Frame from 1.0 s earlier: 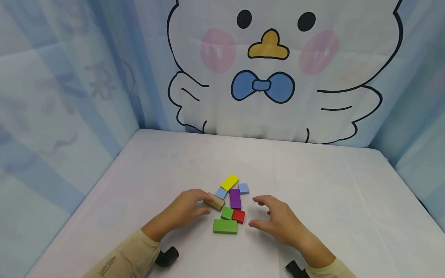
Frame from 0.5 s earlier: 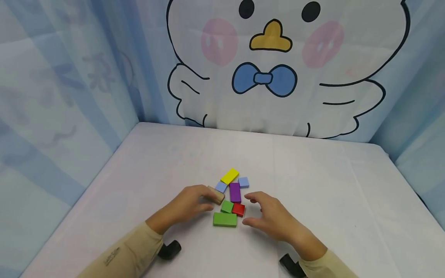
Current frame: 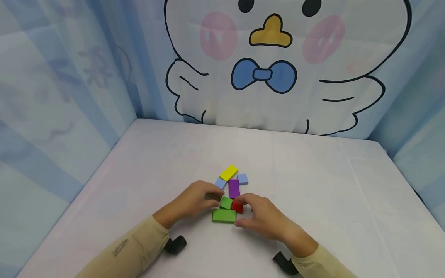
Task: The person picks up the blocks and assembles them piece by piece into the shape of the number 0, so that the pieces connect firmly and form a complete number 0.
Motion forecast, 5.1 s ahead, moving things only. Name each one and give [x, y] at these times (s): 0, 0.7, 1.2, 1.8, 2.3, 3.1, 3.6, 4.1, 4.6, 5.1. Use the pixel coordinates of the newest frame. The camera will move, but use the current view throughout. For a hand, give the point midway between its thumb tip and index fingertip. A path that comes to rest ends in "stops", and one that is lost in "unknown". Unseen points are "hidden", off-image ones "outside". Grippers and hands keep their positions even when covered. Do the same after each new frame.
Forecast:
small green square block: [226, 203] [226, 203] [226, 204] [221, 205] [218, 204] [216, 207] [215, 209] stops
left hand: [223, 199] [228, 200] [227, 202] [222, 202] [220, 202] [216, 206] [215, 209] stops
right hand: [235, 210] [232, 218] [233, 217] [233, 215] [234, 217] [235, 218] [234, 221] stops

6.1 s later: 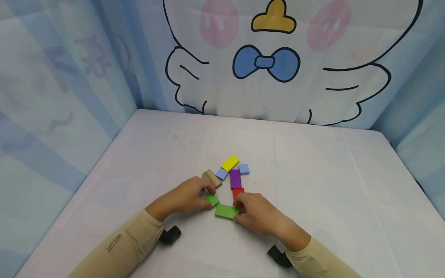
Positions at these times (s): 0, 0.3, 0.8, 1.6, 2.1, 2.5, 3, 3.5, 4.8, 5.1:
right hand: [236, 212] [235, 212] [233, 211] [231, 213] [229, 214] [229, 215] [229, 214] [229, 214] [233, 207] [238, 201]

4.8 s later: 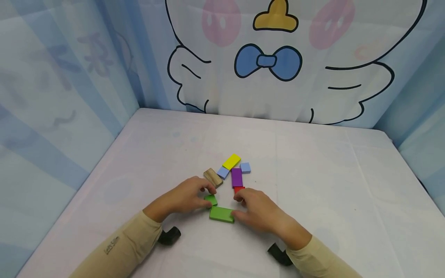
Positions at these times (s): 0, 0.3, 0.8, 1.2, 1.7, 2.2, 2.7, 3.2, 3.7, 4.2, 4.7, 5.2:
right hand: [235, 205] [239, 200] [244, 193] stops

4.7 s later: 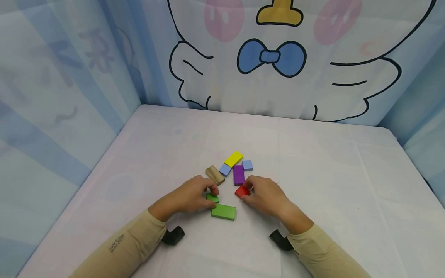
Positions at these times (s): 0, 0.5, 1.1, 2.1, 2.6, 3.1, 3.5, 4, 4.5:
red square block: [242, 192] [243, 194] [244, 196] [241, 201] stops
right hand: [244, 192] [245, 193] [246, 196] [244, 201] stops

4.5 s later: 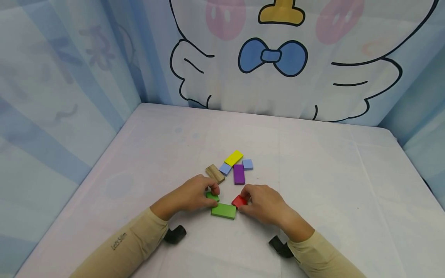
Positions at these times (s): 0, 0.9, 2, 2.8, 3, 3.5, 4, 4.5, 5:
right hand: [242, 202] [242, 202] [245, 183] [243, 175] [243, 174] [242, 172] [242, 173] [245, 175] [245, 176]

